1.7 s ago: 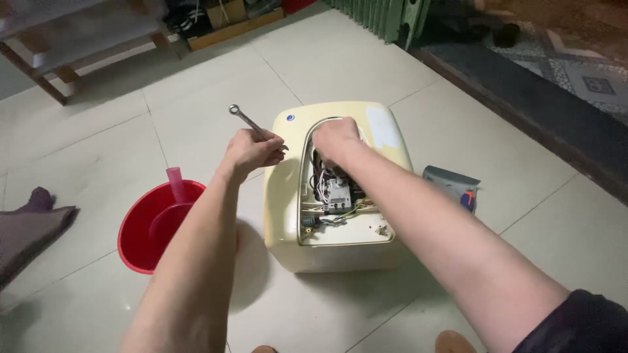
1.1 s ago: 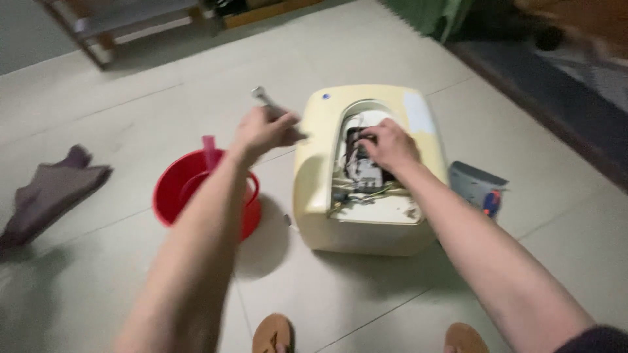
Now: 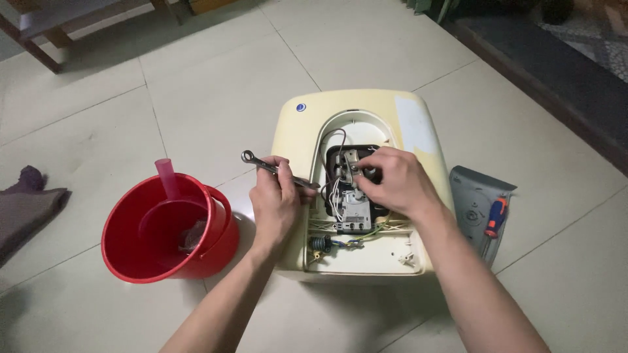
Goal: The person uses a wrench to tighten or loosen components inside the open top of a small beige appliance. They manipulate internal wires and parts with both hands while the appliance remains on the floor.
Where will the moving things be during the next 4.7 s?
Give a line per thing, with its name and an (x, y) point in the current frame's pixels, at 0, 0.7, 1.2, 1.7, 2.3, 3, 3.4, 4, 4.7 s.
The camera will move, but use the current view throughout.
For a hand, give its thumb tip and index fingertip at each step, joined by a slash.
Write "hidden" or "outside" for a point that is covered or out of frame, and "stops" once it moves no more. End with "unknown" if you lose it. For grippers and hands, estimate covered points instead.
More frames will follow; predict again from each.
silver combination wrench: (281, 172) (287, 173) (289, 174) (293, 173) (346, 147) (335, 130) (357, 135) (367, 143) (332, 136)
left hand: (282, 162)/(290, 163) (287, 163)/(295, 167) (289, 164)/(299, 168) (294, 161)/(305, 172) (359, 145)/(358, 152) (351, 130)/(342, 127) (365, 135)/(363, 129) (366, 161)/(365, 151) (362, 149)/(348, 142)
right hand: (362, 179)/(360, 167) (360, 171)/(358, 160) (358, 157)/(355, 155) (388, 189)/(422, 156) (408, 184)/(427, 164) stops

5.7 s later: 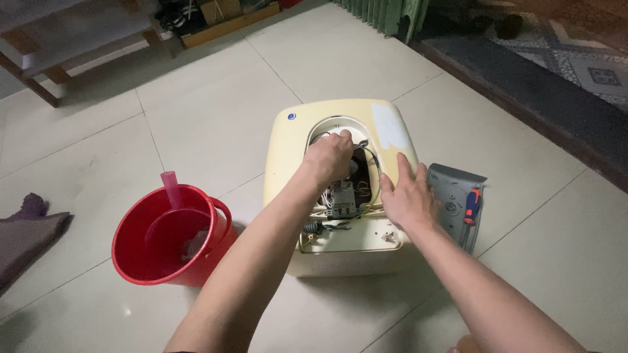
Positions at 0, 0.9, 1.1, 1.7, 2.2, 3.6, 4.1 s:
silver combination wrench: (345, 153) (348, 154) (348, 154) (345, 150) (347, 154) (285, 144) (277, 147)
left hand: (341, 159)/(339, 149) (347, 158)/(346, 147) (348, 157)/(346, 148) (342, 153)/(343, 146) (345, 158)/(346, 147) (295, 142)/(302, 146) (271, 137)/(295, 147)
right hand: (384, 173)/(399, 157) (384, 175)/(400, 157) (382, 174)/(398, 157) (368, 184)/(370, 181) (357, 179)/(366, 178) (338, 160)/(321, 148) (350, 177)/(336, 153)

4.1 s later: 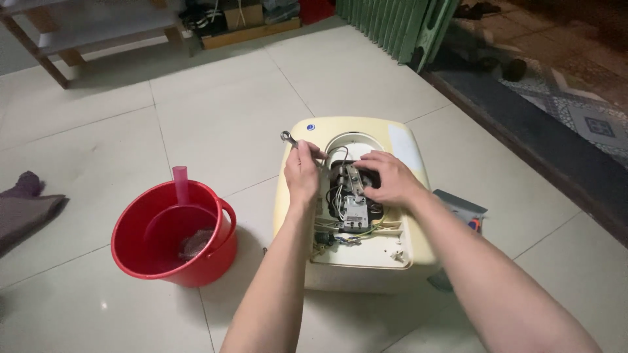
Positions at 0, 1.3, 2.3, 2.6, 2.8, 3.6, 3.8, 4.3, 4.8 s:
silver combination wrench: (304, 152) (326, 152) (317, 162) (316, 164) (314, 162) (319, 165) (315, 166) (345, 142) (355, 148)
left hand: (301, 142)/(321, 154) (327, 148)/(326, 149) (310, 152)/(311, 151) (310, 157)/(314, 156) (310, 152)/(313, 151) (312, 156)/(315, 154) (307, 157)/(308, 154) (351, 139)/(351, 141) (357, 151)/(354, 145)
right hand: (368, 191)/(356, 165) (363, 191)/(355, 164) (354, 184)/(361, 167) (354, 183)/(364, 170) (353, 187)/(361, 173) (355, 186)/(362, 171) stops

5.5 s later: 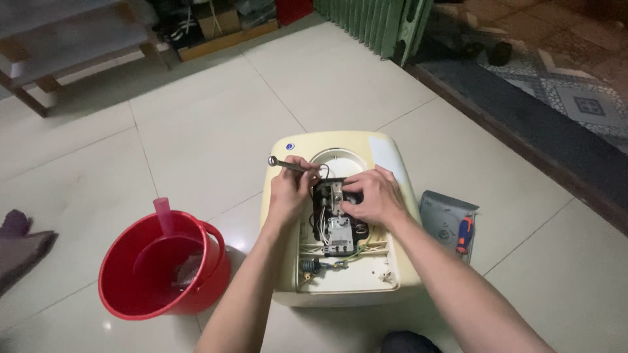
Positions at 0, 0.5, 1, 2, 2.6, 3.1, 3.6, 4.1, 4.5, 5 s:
silver combination wrench: (297, 168) (312, 174) (321, 181) (318, 188) (317, 188) (315, 193) (309, 181) (309, 180) (323, 182) (309, 175)
left hand: (310, 173)/(307, 169) (326, 180)/(319, 176) (331, 194)/(325, 186) (329, 195)/(321, 188) (328, 196)/(325, 187) (323, 199)/(320, 192) (316, 188)/(316, 183) (318, 185)/(317, 181) (331, 193)/(332, 188) (321, 180)/(322, 178)
right hand: (340, 204)/(342, 188) (338, 204)/(342, 190) (336, 202)/(343, 186) (349, 218)/(350, 198) (390, 201)/(383, 183) (433, 189)/(439, 175) (393, 215)/(392, 198) (360, 208)/(370, 191) (359, 214)/(358, 205) (364, 208)/(369, 189)

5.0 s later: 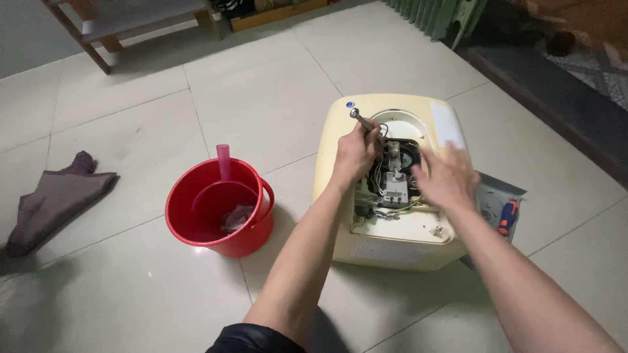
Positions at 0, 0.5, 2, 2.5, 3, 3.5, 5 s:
silver combination wrench: (368, 127) (372, 128) (370, 121) (384, 132) (379, 131) (382, 135) (390, 136)
left hand: (380, 132)/(379, 132) (380, 133)/(380, 132) (379, 127)/(372, 118) (392, 142)/(386, 133) (387, 140)/(384, 132) (388, 143)/(399, 127) (397, 149)/(390, 142)
right hand: (414, 166)/(420, 151) (430, 178)/(449, 158) (398, 156)/(398, 150) (405, 163)/(406, 149) (408, 166)/(406, 148) (401, 171)/(403, 162) (404, 160)/(406, 156)

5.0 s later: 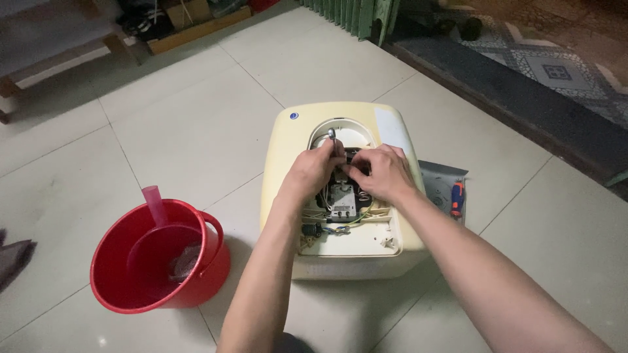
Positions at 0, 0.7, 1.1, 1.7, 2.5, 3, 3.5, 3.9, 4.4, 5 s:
silver combination wrench: (334, 149) (323, 148) (321, 146) (329, 148) (337, 155) (327, 148) (328, 147) (330, 145) (338, 153) (341, 154)
left hand: (343, 162)/(335, 156) (335, 150)/(330, 148) (333, 147)/(326, 143) (339, 160)/(332, 152) (342, 162)/(338, 157) (338, 151)/(331, 145) (340, 154)/(333, 151) (340, 157)/(333, 149) (342, 162)/(335, 154) (346, 164)/(337, 157)

